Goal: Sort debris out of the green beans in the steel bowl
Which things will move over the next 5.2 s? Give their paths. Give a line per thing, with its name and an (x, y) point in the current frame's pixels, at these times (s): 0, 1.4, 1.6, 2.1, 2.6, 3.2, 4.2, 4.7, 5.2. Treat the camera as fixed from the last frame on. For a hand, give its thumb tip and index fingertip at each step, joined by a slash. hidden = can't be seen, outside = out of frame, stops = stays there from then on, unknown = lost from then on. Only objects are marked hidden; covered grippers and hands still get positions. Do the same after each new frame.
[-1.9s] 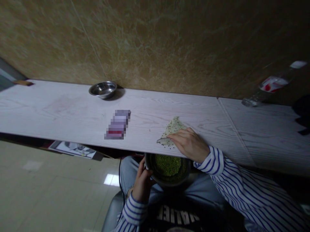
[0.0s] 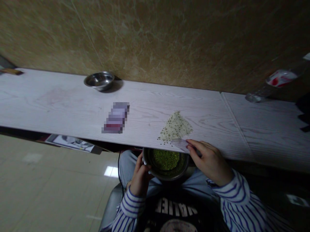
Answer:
steel bowl of green mung beans: (166, 162) (163, 163) (163, 163) (163, 163) (162, 163) (162, 163) (157, 162) stops
clear plastic scraper: (180, 144) (167, 147) (174, 143) (170, 141) (169, 140) (169, 138) (166, 138) (161, 142) (158, 139)
left hand: (150, 164)/(146, 150) (147, 166)/(144, 151) (147, 166)/(144, 151) (146, 166)/(143, 151) (146, 166)/(143, 151) (146, 166)/(143, 151) (140, 166)/(137, 152) stops
right hand: (191, 145)/(184, 142) (179, 147)/(171, 144) (184, 144)/(178, 140) (180, 144)/(174, 138) (179, 142)/(174, 137) (178, 140)/(174, 134) (175, 139)/(170, 135) (170, 141)/(164, 138) (167, 142)/(162, 136)

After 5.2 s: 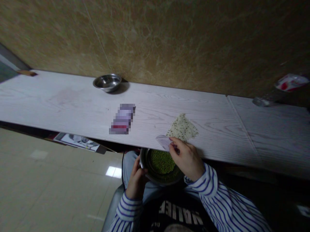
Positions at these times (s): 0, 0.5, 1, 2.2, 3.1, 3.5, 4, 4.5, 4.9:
steel bowl of green mung beans: (162, 166) (168, 166) (173, 168) (171, 167) stops
clear plastic scraper: (165, 141) (181, 134) (190, 135) (185, 142) (185, 149) (185, 146) (184, 144) (184, 144) (182, 146)
left hand: (146, 168)/(144, 154) (151, 167)/(148, 153) (156, 167)/(153, 152) (155, 167)/(151, 152) stops
right hand: (173, 145)/(168, 139) (188, 136)/(183, 131) (199, 138)/(194, 132) (194, 144)/(189, 138) (195, 151)/(190, 145) (195, 149)/(189, 143) (192, 146)/(187, 141) (194, 147)/(189, 141) (191, 148)/(185, 142)

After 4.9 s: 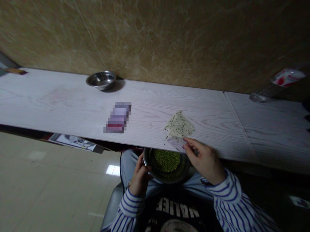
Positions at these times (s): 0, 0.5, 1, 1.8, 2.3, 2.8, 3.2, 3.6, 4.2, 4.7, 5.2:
steel bowl of green mung beans: (167, 164) (166, 164) (164, 164) (158, 166) (164, 169) (169, 172) (169, 172) (169, 171) (169, 166) stops
clear plastic scraper: (177, 143) (178, 139) (175, 139) (165, 146) (191, 142) (205, 135) (207, 135) (202, 137) (184, 143) (179, 135) (179, 127)
left hand: (150, 165)/(147, 151) (149, 166)/(146, 151) (148, 166)/(145, 151) (142, 171)/(139, 156) unknown
right hand: (186, 145)/(181, 139) (187, 141)/(183, 135) (184, 142)/(180, 136) (175, 146)/(169, 142) (196, 144)/(193, 138) (213, 139)/(209, 131) (215, 139)/(211, 131) (205, 142)/(204, 132) (193, 142)/(186, 139) (188, 134)/(181, 131) (188, 127)/(181, 123)

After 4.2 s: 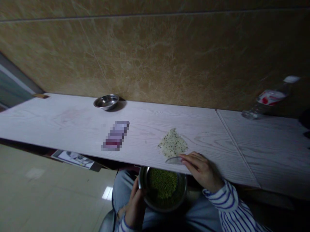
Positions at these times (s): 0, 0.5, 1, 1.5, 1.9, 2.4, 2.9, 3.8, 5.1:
steel bowl of green mung beans: (163, 188) (163, 185) (165, 186) (166, 187) (165, 186) (166, 188) (166, 187) (167, 187) (169, 188)
clear plastic scraper: (175, 160) (171, 153) (171, 145) (184, 137) (187, 133) (184, 133) (183, 138) (177, 142) (186, 159)
left hand: (145, 187)/(144, 172) (146, 182)/(145, 168) (146, 184)/(145, 170) (148, 184)/(147, 171) (147, 183)/(146, 169) (148, 184)/(147, 169) (148, 184)/(148, 169) (150, 185)/(148, 169) (152, 186)/(150, 169)
right hand: (184, 160)/(177, 156) (180, 152)/(173, 148) (180, 144)/(173, 141) (188, 141)/(189, 134) (191, 135)/(194, 130) (188, 135)/(189, 130) (185, 140)/(185, 135) (182, 146)/(181, 140) (194, 161)/(191, 155)

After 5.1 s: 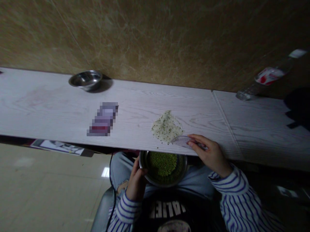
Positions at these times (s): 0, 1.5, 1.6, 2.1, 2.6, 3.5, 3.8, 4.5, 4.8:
clear plastic scraper: (181, 140) (176, 143) (174, 142) (172, 140) (176, 138) (173, 137) (170, 138) (166, 142) (166, 142)
right hand: (189, 143)/(186, 136) (184, 145)/(179, 139) (182, 144)/(178, 138) (181, 142)/(177, 135) (184, 140)/(181, 134) (181, 139)/(178, 133) (179, 141)/(175, 134) (175, 142)/(170, 137) (174, 143)/(170, 137)

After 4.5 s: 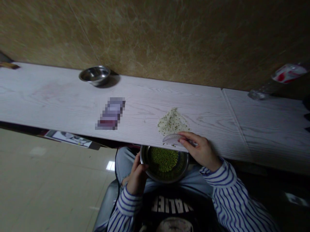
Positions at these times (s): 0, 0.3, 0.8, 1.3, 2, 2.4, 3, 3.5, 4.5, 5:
clear plastic scraper: (172, 139) (171, 139) (170, 139) (174, 127) (188, 123) (183, 124) (178, 130) (185, 134) (183, 140) (185, 143)
right hand: (181, 140)/(176, 134) (180, 141)/(176, 134) (180, 142)/(176, 134) (182, 129)/(178, 123) (192, 124)/(193, 118) (188, 127)/(188, 121) (184, 133)/(182, 126) (192, 138)/(191, 131) (189, 142)/(187, 135) (194, 146)/(191, 139)

